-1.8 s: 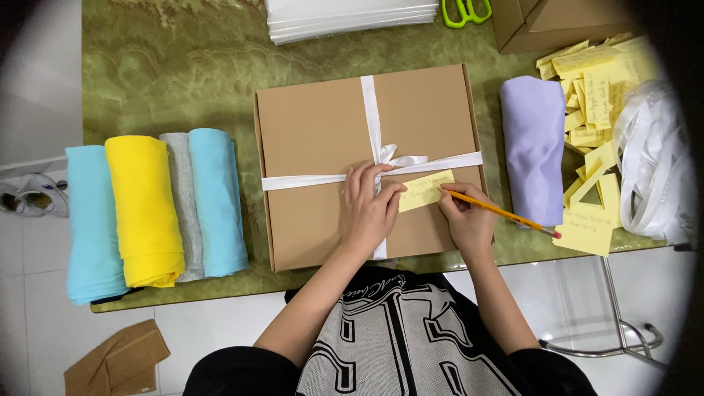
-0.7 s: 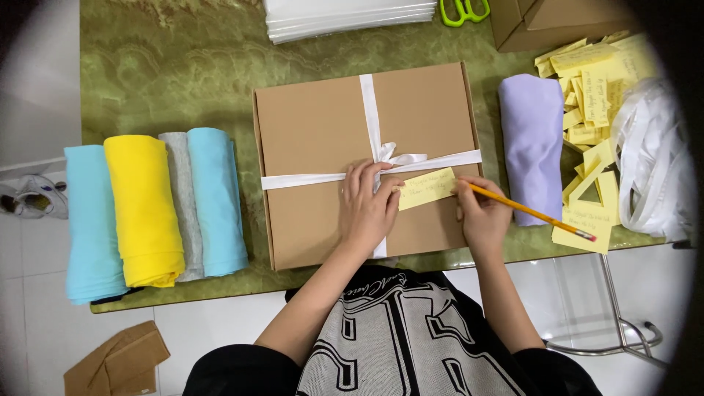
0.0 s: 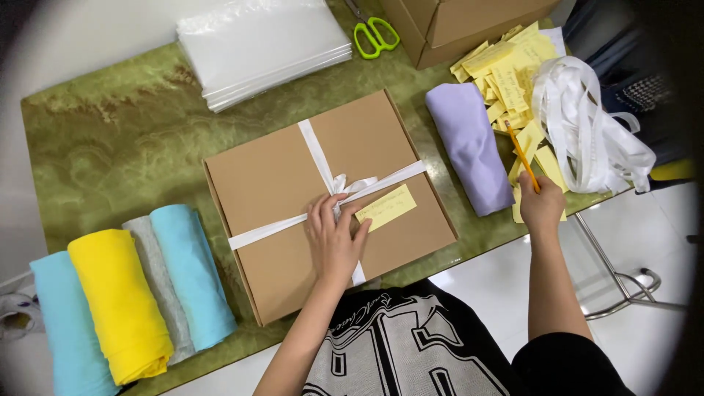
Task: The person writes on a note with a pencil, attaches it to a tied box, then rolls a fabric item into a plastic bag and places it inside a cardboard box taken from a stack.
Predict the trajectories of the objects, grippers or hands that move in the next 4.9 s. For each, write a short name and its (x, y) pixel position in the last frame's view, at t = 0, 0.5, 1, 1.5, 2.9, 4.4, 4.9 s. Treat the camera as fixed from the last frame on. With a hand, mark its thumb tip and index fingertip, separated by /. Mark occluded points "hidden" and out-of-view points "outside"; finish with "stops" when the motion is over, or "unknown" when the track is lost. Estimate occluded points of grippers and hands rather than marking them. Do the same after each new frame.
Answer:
yellow handwritten note: (386, 208) (385, 198) (359, 181) (358, 140) (348, 183) (333, 176) (118, 78)
cardboard box tied with white ribbon: (329, 204) (329, 204) (329, 204) (329, 204) (329, 204) (330, 196) (115, 107)
left hand: (369, 223)/(357, 211) (361, 208)/(354, 209) (338, 191)/(332, 193) (340, 181)/(325, 181) (320, 195)/(298, 172) (218, 236)/(228, 247) outside
right hand: (523, 175)/(524, 180) (495, 160)/(500, 150) (370, 168)/(373, 157) (375, 134)/(382, 134) (352, 165)/(354, 162) (435, 195)/(432, 177) (255, 118)/(253, 90)

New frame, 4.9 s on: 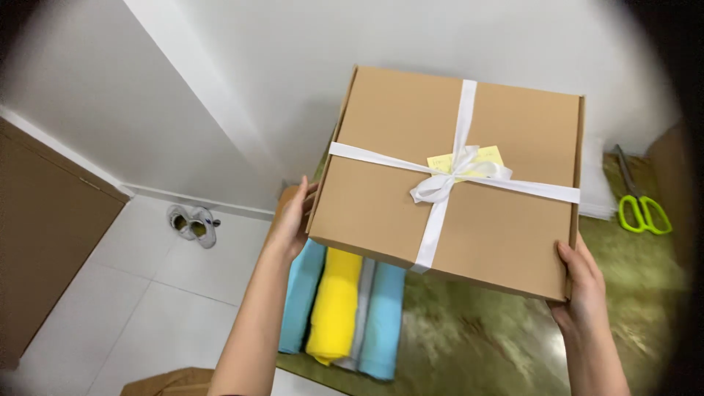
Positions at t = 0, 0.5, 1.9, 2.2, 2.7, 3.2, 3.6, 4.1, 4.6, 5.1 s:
yellow handwritten note: (465, 164) (358, 141) (345, 142) stops
cardboard box tied with white ribbon: (451, 179) (349, 152) (334, 151) stops
clear plastic zip bag: (596, 176) (596, 176) (596, 176) (596, 176) (579, 140) (590, 167) (556, 276) outside (580, 254) (528, 259)
left hand: (304, 178)/(325, 184) (251, 150)/(270, 180) (335, 168)/(334, 165) (435, 187)/(440, 185) (467, 191)/(457, 189) (468, 198)/(461, 205) (434, 264)/(433, 263) (428, 297)/(433, 298) (450, 209)/(452, 187) (443, 280)/(419, 254)
right hand: (560, 246)/(559, 221) (414, 177)/(425, 169) (521, 228)/(528, 221) (584, 232)/(595, 230) (611, 209)/(619, 208) (627, 224)/(631, 226) (629, 290)/(629, 288) (678, 347)/(676, 345) outside (605, 254)/(622, 244)

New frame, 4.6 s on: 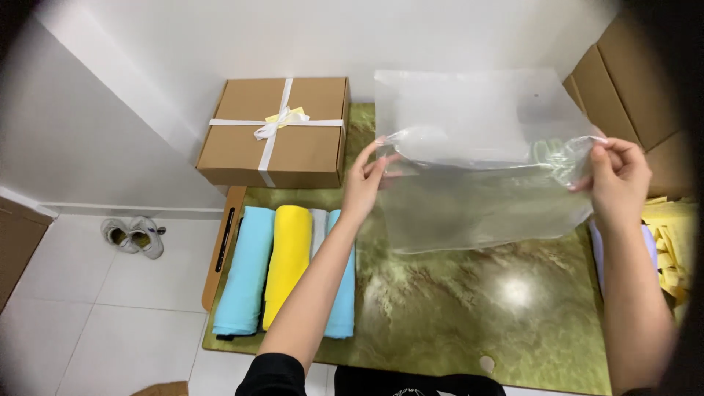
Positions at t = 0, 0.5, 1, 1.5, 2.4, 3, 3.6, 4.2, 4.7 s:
clear plastic zip bag: (484, 165) (455, 212) (454, 208) (450, 217) (450, 214) (460, 219) (468, 224) (471, 209) (445, 215)
light blue fabric roll: (342, 280) (342, 280) (342, 280) (342, 280) (342, 280) (342, 280) (342, 280) (342, 280) (335, 266)
left hand: (383, 158)/(383, 139) (394, 235)/(370, 217) (393, 248)/(375, 227) (390, 283)/(389, 289) (385, 280)/(388, 293) (399, 275)/(392, 259) (432, 284)/(443, 254) (419, 263)/(442, 230) (354, 255)/(340, 229)
right hand: (596, 147)/(599, 148) (527, 190)/(539, 179) (407, 266)/(405, 250) (393, 302)/(391, 280) (398, 295)/(398, 288) (527, 294)/(535, 279) (530, 281)/(548, 265) (452, 240)/(455, 217) (430, 300)/(427, 276)

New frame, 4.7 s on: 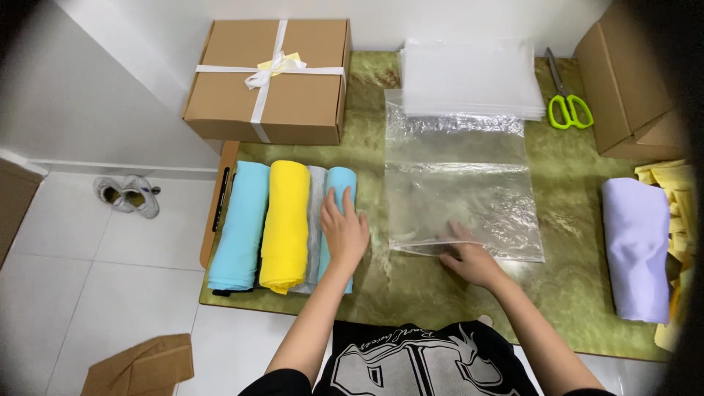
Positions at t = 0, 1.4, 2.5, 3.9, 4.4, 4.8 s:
clear plastic zip bag: (460, 176) (461, 182) (463, 172) (473, 193) (472, 196) (475, 199)
light blue fabric roll: (339, 228) (499, 260) (485, 282) (472, 194) (474, 204) (475, 213)
left hand: (361, 216)/(347, 188) (463, 249)/(460, 230) (420, 223)/(445, 203) (403, 233)/(392, 219) (413, 232)/(405, 231) (403, 230)/(407, 233)
right hand: (438, 263)/(436, 239) (488, 252)/(503, 240) (486, 297)/(479, 252) (459, 218)/(478, 187) (470, 235)/(467, 215) (465, 249)/(467, 233)

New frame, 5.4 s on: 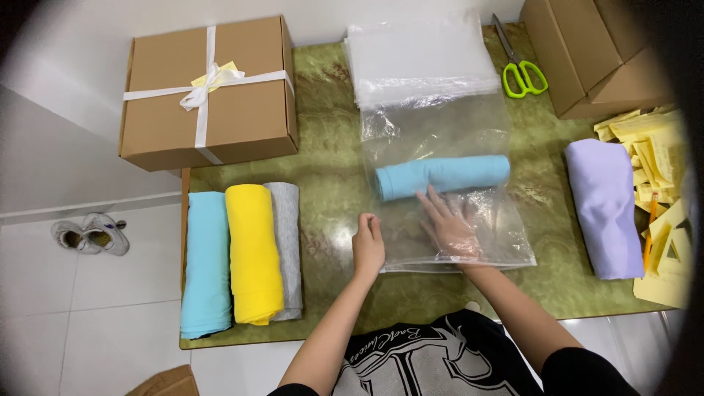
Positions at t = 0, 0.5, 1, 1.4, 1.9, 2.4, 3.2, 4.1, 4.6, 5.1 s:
clear plastic zip bag: (442, 178) (442, 181) (423, 191) (418, 187) (417, 186) (424, 191) (430, 209) stops
light blue fabric roll: (442, 176) (440, 163) (421, 175) (412, 147) (403, 107) (418, 136) stops
left hand: (376, 222)/(377, 222) (370, 222)/(373, 228) (353, 235)/(355, 241) (351, 233)/(353, 238) (352, 243)/(355, 246) (359, 248)/(358, 251) (361, 269)/(359, 270) (404, 188)/(392, 161) (403, 199)/(397, 170) (385, 201)/(374, 173)
right hand: (418, 222)/(415, 193) (442, 204)/(438, 176) (404, 215)/(404, 193) (392, 182)/(393, 162) (386, 147)/(387, 123) (433, 171)/(463, 146) (451, 319)/(456, 275) (432, 181)/(440, 153) (403, 191)/(404, 168) (470, 183)/(480, 161)

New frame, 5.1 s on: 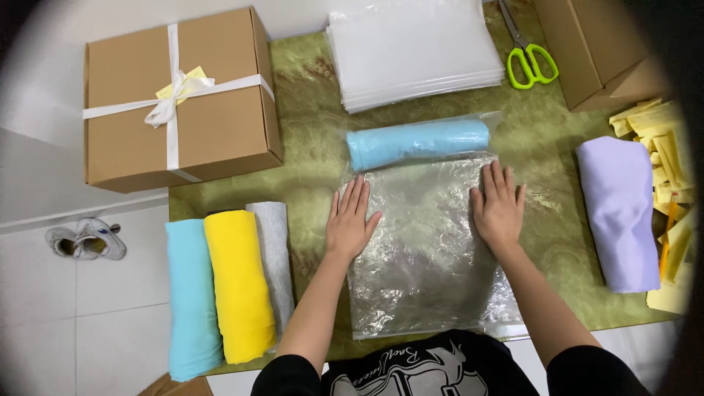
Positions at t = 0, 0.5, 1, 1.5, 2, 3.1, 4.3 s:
clear plastic zip bag: (431, 222) (429, 227) (433, 236) (429, 234) (429, 234) (422, 216) (415, 207)
light blue fabric roll: (418, 143) (418, 143) (418, 143) (418, 143) (418, 143) (418, 143) (408, 163)
left hand: (381, 214)/(368, 183) (343, 276)/(345, 249) (370, 307)/(366, 303) (379, 273)/(379, 268) (383, 270)/(388, 273) (332, 262)/(339, 267) (331, 213)/(333, 217)
right hand: (473, 190)/(484, 165) (363, 289)/(356, 260) (363, 275)/(360, 275) (386, 275)/(380, 264) (391, 266)/(384, 258) (505, 288)/(496, 269) (502, 207)/(501, 210)

